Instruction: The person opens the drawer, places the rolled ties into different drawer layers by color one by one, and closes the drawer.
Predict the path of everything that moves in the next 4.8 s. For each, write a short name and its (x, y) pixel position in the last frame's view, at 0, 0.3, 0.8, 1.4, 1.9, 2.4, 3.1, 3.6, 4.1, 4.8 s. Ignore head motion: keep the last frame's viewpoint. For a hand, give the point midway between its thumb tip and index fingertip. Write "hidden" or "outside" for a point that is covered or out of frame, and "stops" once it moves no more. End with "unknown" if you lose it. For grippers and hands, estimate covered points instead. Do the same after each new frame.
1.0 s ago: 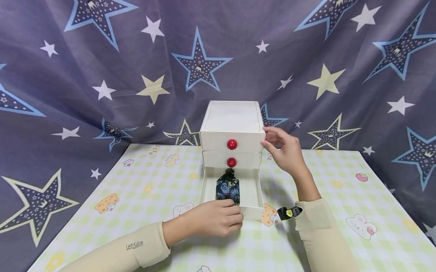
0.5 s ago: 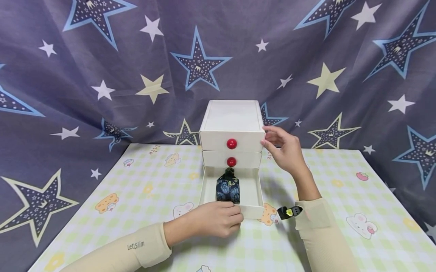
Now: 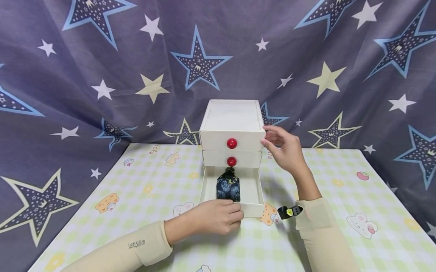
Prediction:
white plastic drawer: (244, 200) (243, 199) (243, 196) (241, 193) (241, 191) (241, 189) (241, 186) (241, 185) (241, 182) (241, 179)
left hand: (230, 216) (229, 213) (228, 207) (227, 203) (227, 200) (227, 198) (227, 194) (227, 190) (227, 187) (227, 183)

